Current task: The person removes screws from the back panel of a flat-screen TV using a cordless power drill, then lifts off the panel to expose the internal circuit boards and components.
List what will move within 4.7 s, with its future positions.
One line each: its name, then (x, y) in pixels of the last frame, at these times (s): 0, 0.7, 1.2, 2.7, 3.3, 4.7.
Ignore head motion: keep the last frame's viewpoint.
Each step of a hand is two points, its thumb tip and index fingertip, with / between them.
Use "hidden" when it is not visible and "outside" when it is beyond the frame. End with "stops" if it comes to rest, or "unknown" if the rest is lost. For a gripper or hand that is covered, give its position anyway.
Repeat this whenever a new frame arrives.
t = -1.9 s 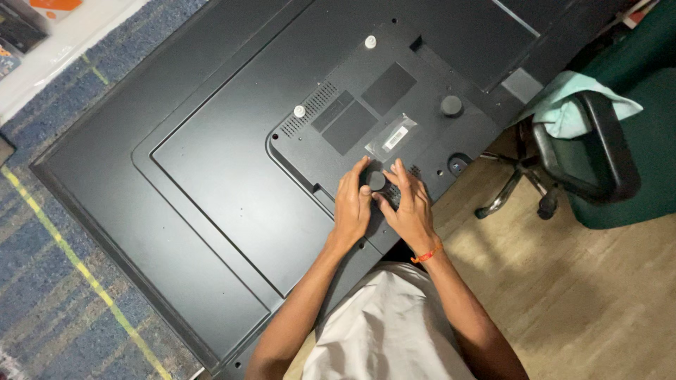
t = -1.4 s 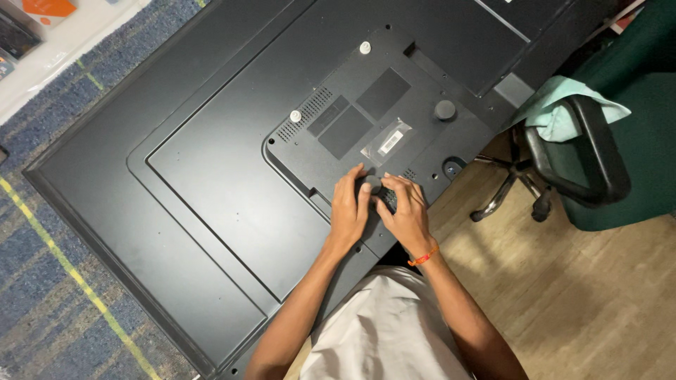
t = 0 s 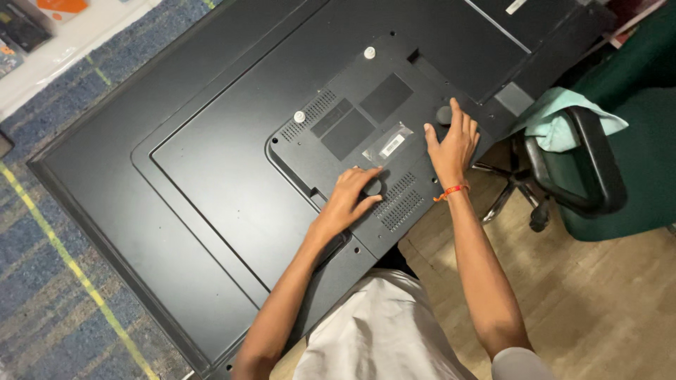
left hand: (382, 202)/(379, 168) (388, 186)/(381, 154) (332, 260)/(308, 245) outside outside outside
right hand: (427, 128)/(453, 98) (442, 115)/(454, 99) unknown

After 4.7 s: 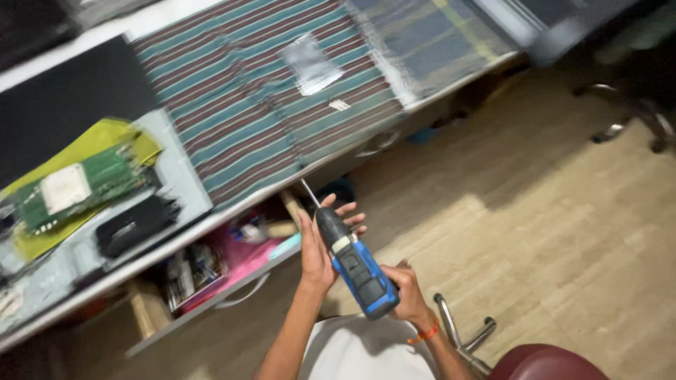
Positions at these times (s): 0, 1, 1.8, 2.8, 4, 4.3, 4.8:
blue and black cordless drill: (357, 266) (626, 93) (607, 19) outside outside outside outside
left hand: (306, 220)/(334, 206) (537, 87)/(546, 98) (518, 94)/(513, 91) (522, 61)/(522, 60) (522, 72)/(533, 74) (535, 63)/(545, 66) (563, 16)/(571, 20)
right hand: (375, 293)/(374, 280) (608, 116)/(610, 94) (627, 31)/(589, 20) outside outside outside outside

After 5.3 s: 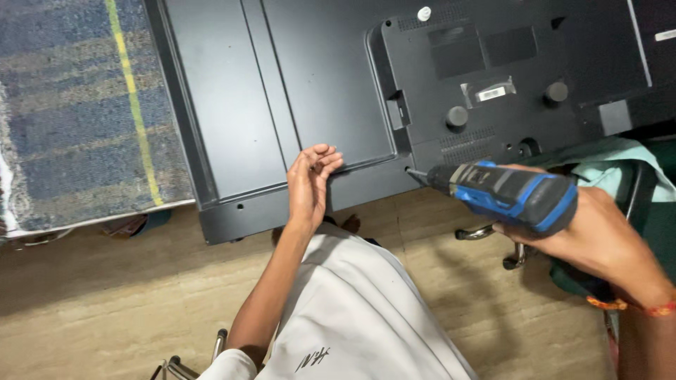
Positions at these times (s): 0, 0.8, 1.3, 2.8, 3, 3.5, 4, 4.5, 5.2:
blue and black cordless drill: (507, 196) (470, 172) (557, 199) outside outside outside outside outside outside
left hand: (311, 155)/(324, 148) (348, 142)/(363, 145) (390, 145)/(403, 154) (358, 102)/(366, 97) (362, 101)/(373, 98) (386, 48)/(405, 49) (451, 53)/(460, 48) (493, 56)/(506, 56) (493, 65)/(506, 66)
right hand: (501, 229)/(508, 173) (475, 202)/(460, 157) (537, 237)/(510, 177) outside (442, 2)/outside (551, 23)/outside (662, 3)/outside outside outside

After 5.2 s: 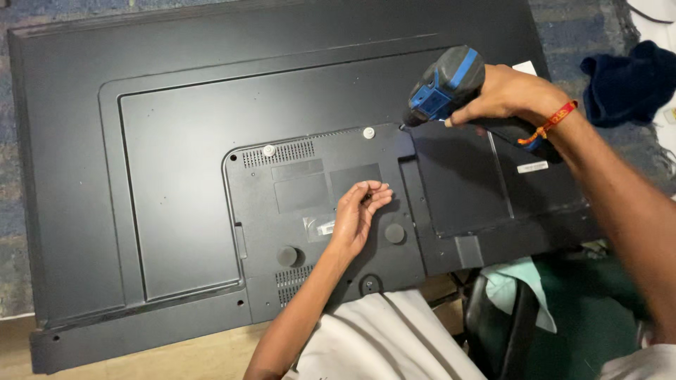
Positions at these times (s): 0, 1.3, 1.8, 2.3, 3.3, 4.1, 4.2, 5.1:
blue and black cordless drill: (446, 88) (512, 245) (489, 275) (526, 262) (500, 194) (562, 353) (536, 347) (528, 301)
bunch of small black screws: hidden (361, 185) (363, 187) (372, 196) hidden hidden hidden hidden
left hand: (363, 185)/(376, 187) (359, 171)/(373, 166) (362, 173)/(375, 169) (371, 182)/(385, 180) (365, 208)/(380, 211) (429, 273)/(440, 283) (434, 280)/(447, 286) (446, 299)/(460, 297)
right hand: (453, 124)/(460, 116) (492, 270)/(511, 247) (493, 287)/(475, 237) (499, 278)/(510, 255) (494, 232)/(506, 212) (536, 376)/(563, 333) (520, 370)/(547, 329) (518, 334)/(529, 296)

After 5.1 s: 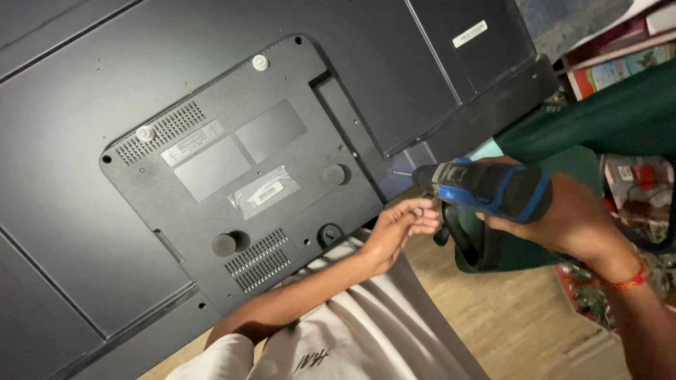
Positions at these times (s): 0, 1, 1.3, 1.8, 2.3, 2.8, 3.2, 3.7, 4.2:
blue and black cordless drill: (490, 189) (556, 206) (554, 191) (523, 168) (469, 233) (415, 275) (405, 273) (505, 282) (588, 220)
left hand: (415, 211)/(428, 204) (415, 186)/(429, 189) (410, 187)/(426, 189) (432, 168)/(443, 172) (426, 216)/(432, 203) (420, 230)/(429, 227) (414, 231)/(423, 228) (392, 202)/(411, 205) (401, 139)/(416, 149)
right hand: (486, 226)/(492, 183) (549, 237)/(537, 180) (542, 221)/(531, 171) (520, 174)/(506, 137) (481, 232)/(453, 192) (449, 281)/(398, 225) (433, 292)/(394, 224) (493, 269)/(487, 198) (556, 224)/(569, 161)

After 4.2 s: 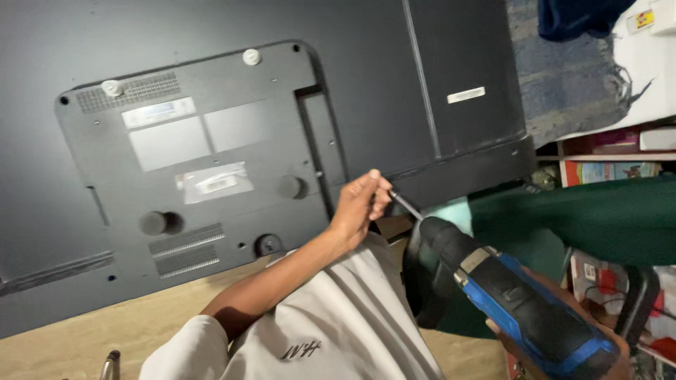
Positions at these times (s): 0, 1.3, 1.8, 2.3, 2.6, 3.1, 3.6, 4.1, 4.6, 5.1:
blue and black cordless drill: (523, 308) (588, 240) (602, 158) (584, 144) (636, 172) (597, 129) (604, 183) (617, 231) (593, 205) (612, 183)
bunch of small black screws: hidden (398, 120) (405, 161) (460, 186) hidden hidden hidden (367, 24) stops
left hand: (375, 173)/(387, 187) (382, 114)/(394, 115) (387, 149)/(399, 146) (443, 168)/(456, 168) (458, 144)/(471, 148) (389, 55)/(399, 57) (359, 27)/(369, 11) (504, 146)/(505, 132) (497, 157)/(503, 146) (497, 156)/(502, 145)
right hand: (493, 303)/(521, 244) (556, 253)/(592, 233) (589, 194)/(607, 179) (577, 185)/(593, 150) (626, 216)/(644, 148) (569, 168)/(591, 108) (578, 204)/(613, 154) (594, 246)/(632, 218) (581, 226)/(605, 202) (586, 210)/(597, 204)

